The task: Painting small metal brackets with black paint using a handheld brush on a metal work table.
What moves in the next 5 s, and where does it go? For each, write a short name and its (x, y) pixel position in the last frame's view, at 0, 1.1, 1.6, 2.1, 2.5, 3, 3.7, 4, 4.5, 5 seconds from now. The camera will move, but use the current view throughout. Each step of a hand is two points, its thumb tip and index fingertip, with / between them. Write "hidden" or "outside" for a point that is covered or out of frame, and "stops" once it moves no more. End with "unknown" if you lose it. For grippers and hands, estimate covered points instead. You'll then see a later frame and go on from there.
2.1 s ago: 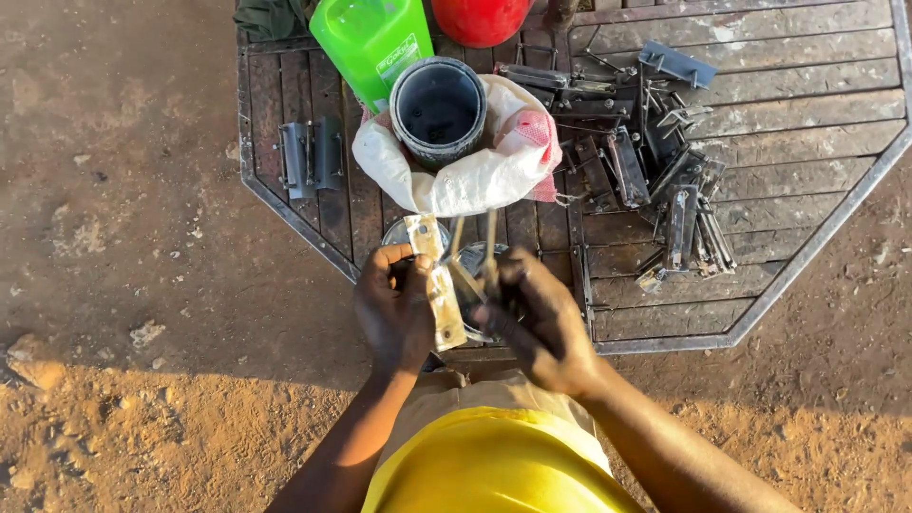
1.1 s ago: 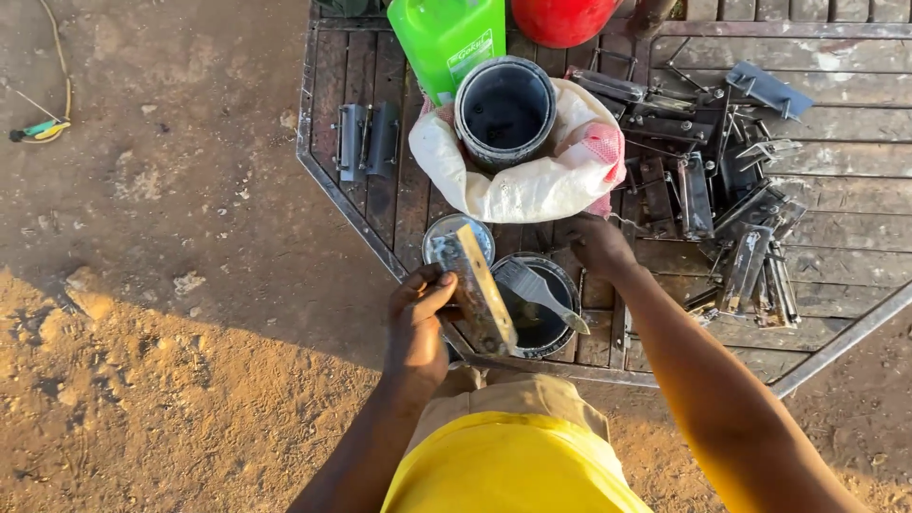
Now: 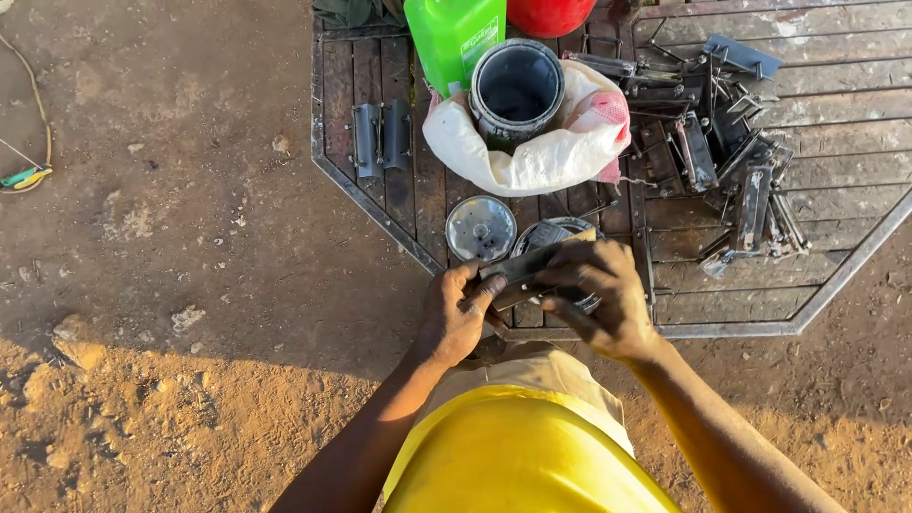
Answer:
metal angle bracket with holes: (519, 272) (505, 254) (513, 263) (502, 276) (500, 273) (510, 272) (514, 267) (519, 265) stops
gray paint-covered paintbrush: (554, 238) (579, 245) (588, 236) (597, 260) (591, 252) (589, 282) (563, 259) (597, 256) (610, 254) (598, 248)
left hand: (491, 274)/(488, 274) (477, 279)/(492, 293) (490, 289)/(505, 299) (479, 299)/(494, 312) (475, 293)/(490, 307) (486, 293)/(494, 299) (489, 283)/(496, 287) stops
right hand: (538, 302)/(535, 278) (609, 261)/(629, 271) (631, 245)/(630, 252) (609, 254)/(609, 249) (601, 253)/(604, 250) (597, 289)/(595, 282) (604, 237)/(603, 252) (650, 236)/(648, 247) (659, 235)/(655, 247) (643, 231)/(638, 243)

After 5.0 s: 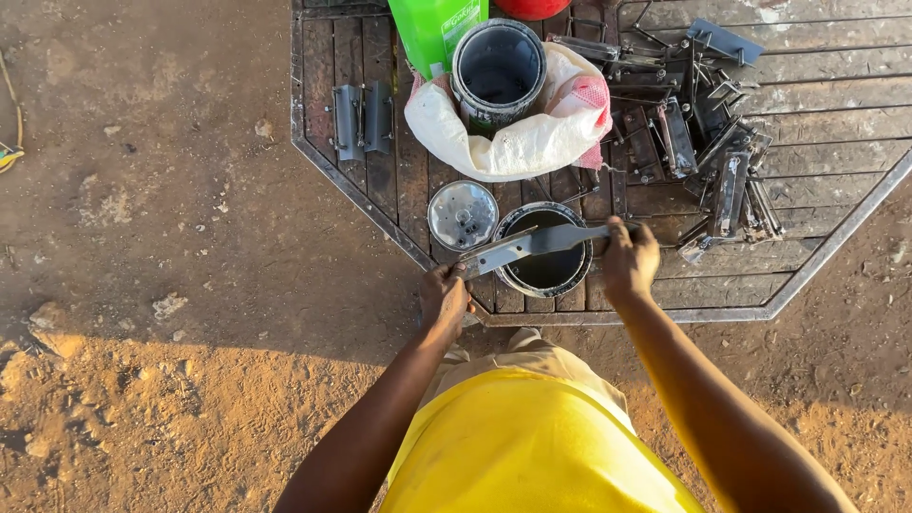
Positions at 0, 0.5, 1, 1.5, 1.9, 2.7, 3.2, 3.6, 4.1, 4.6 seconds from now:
metal angle bracket with holes: (497, 254) (495, 244) (492, 237) (493, 239) (493, 239) (489, 237) (490, 240) (491, 259) stops
gray paint-covered paintbrush: (571, 235) (519, 232) (523, 243) (485, 210) (527, 210) (560, 236) (597, 218) (531, 245) (507, 255) (555, 237)
left hand: (461, 264)/(466, 270) (459, 244)/(462, 254) (456, 234)/(459, 245) (462, 234)/(460, 241) (458, 232)/(460, 243) (452, 233)/(451, 241) (457, 246)/(461, 248) (452, 257)/(454, 263) stops
right hand: (615, 218)/(611, 230) (566, 236)/(558, 232) (555, 247)/(554, 238) (500, 211)/(497, 199) (563, 210)/(554, 202) (597, 245)/(593, 233) (657, 204)/(649, 217) (560, 217)/(559, 229) (541, 224)/(538, 237) (594, 211)/(592, 229)

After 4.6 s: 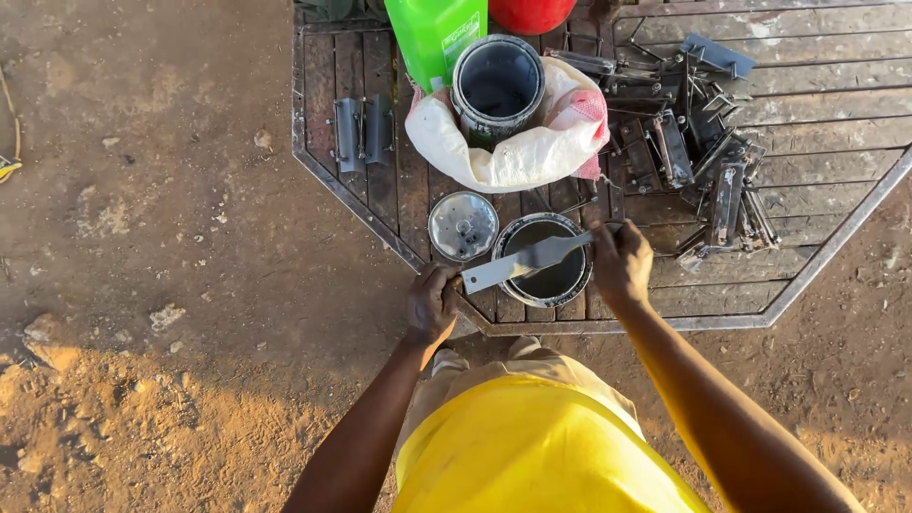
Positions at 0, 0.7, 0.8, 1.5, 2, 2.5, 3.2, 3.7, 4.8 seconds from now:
gray paint-covered paintbrush: (557, 248) (585, 246) (577, 246) (549, 256) (555, 240) (542, 250) (558, 236) (557, 242) (548, 235)
left hand: (460, 271)/(462, 272) (457, 267)/(459, 272) (461, 266)/(461, 277) (466, 264)/(468, 267) (459, 287)/(469, 284) (463, 282)/(468, 282) (474, 294)/(473, 295) (464, 291)/(477, 293) (466, 294)/(475, 296)
right hand: (595, 222)/(593, 239) (619, 231)/(614, 243) (614, 229)/(608, 237) (585, 233)/(582, 242) (602, 218)/(599, 230) (573, 222)/(571, 237) (586, 212)/(580, 216) (591, 221)/(584, 226) (588, 214)/(583, 221)

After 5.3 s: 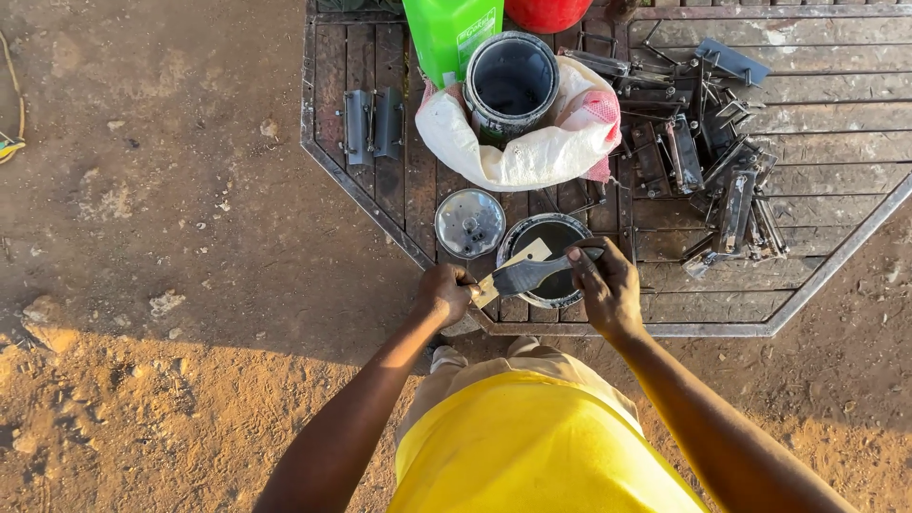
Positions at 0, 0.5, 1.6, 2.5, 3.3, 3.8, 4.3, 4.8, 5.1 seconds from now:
gray paint-covered paintbrush: (540, 271) (538, 266) (563, 270) (581, 227) (549, 254) (563, 261) (520, 253) (504, 244) (527, 254)
left hand: (473, 292)/(476, 294) (473, 290)/(478, 291) (476, 282)/(482, 284) (483, 282)/(488, 283) (486, 292)/(491, 281) (479, 297)/(484, 285) stops
right hand: (573, 252)/(568, 257) (563, 248)/(558, 252) (613, 248)/(602, 252) (637, 212)/(626, 215) (595, 241)/(588, 247) (604, 254)/(598, 254) (545, 242)/(541, 241) (525, 234)/(525, 230) (553, 243)/(549, 242)

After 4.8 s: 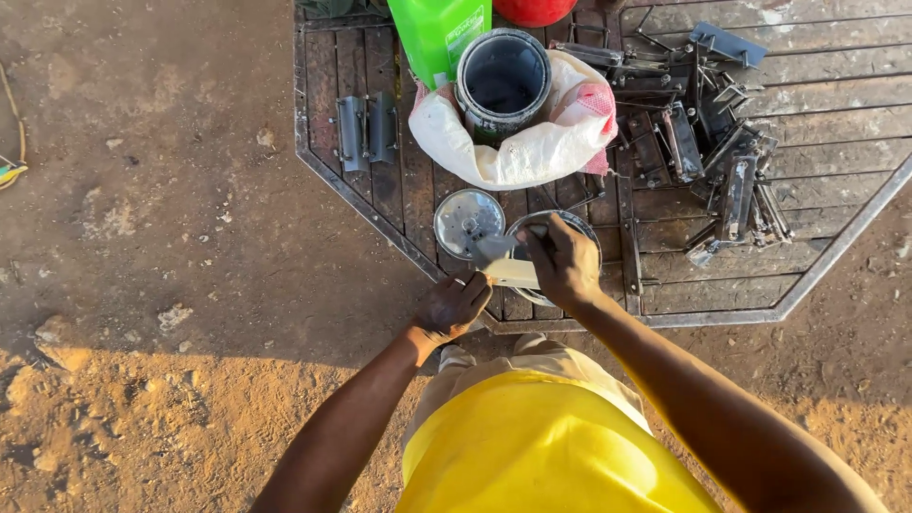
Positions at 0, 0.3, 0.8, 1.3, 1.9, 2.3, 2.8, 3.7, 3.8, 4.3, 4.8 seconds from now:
metal angle bracket with holes: (516, 272) (525, 273) (521, 270) (521, 273) (514, 265) (515, 264) (515, 243) (491, 237) (489, 236) (497, 235) (520, 224)
gray paint-covered paintbrush: (503, 245) (527, 253) (583, 253) (597, 250) (520, 246) (610, 247) (540, 249) (617, 235) (603, 236) (563, 234) (558, 232)
left hand: (491, 291)/(488, 285) (490, 292)/(486, 286) (493, 280)/(485, 277) (481, 282)/(491, 297) (480, 264)/(485, 280) (477, 273)/(484, 287) (470, 253)/(481, 266) (452, 251)/(466, 265) (452, 253)/(464, 266) (460, 253)/(469, 267) (480, 240)/(496, 255)
right hand: (524, 234)/(523, 229) (553, 241)/(548, 241) (608, 247)/(603, 246) (618, 252)/(615, 250) (548, 241)/(540, 237) (655, 245)/(646, 245) (581, 228)/(576, 242) (671, 230)/(663, 239) (655, 233)/(648, 241) (597, 239)/(608, 246) (578, 205)/(571, 202)

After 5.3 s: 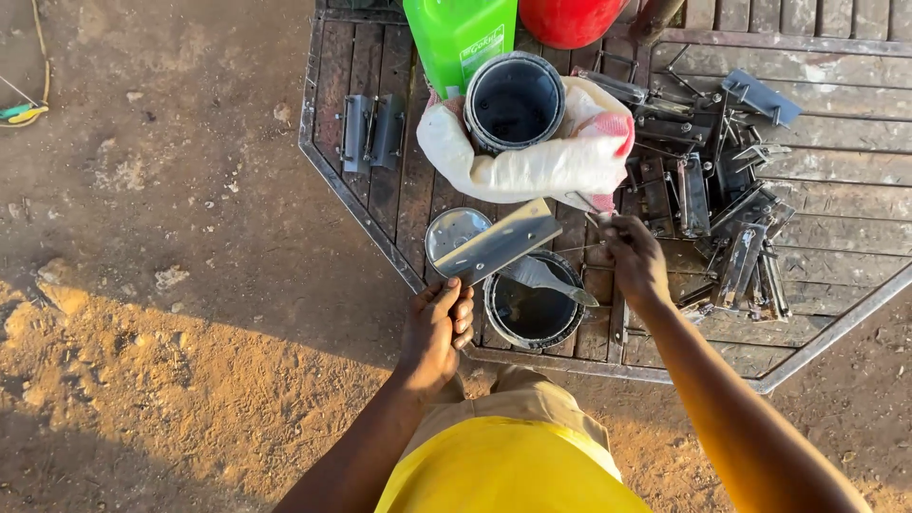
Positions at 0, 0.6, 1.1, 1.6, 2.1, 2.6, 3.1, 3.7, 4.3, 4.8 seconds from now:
metal angle bracket with holes: (497, 244) (504, 211) (510, 224) (504, 229) (510, 238) (508, 238) (510, 237) (521, 251) (530, 278) (500, 311)
two-pronged metal bolt piece: (587, 228) (588, 265) (559, 286) (553, 295) (554, 312) (549, 307) (550, 309) (548, 321) (532, 285) (507, 318)
gray paint-covered paintbrush: (549, 281) (549, 281) (549, 281) (549, 281) (549, 281) (549, 281) (549, 281) (549, 281) (549, 281) (527, 281)
left hand: (460, 277)/(473, 293) (478, 277)/(479, 287) (478, 288)/(475, 305) (475, 295)/(470, 314) (477, 298)/(473, 317) (479, 304)/(475, 319) (474, 300)/(469, 320) (479, 298)/(480, 319) (482, 306)/(483, 328) (473, 294)/(465, 316)
right hand: (608, 233)/(600, 226) (613, 281)/(604, 279) (587, 297)/(578, 295) (584, 299)/(571, 278) (515, 328)/(603, 250) (521, 321)/(587, 256) (522, 323)/(587, 259) (572, 313)/(603, 281) (587, 324)/(604, 305) (523, 311)/(522, 292)

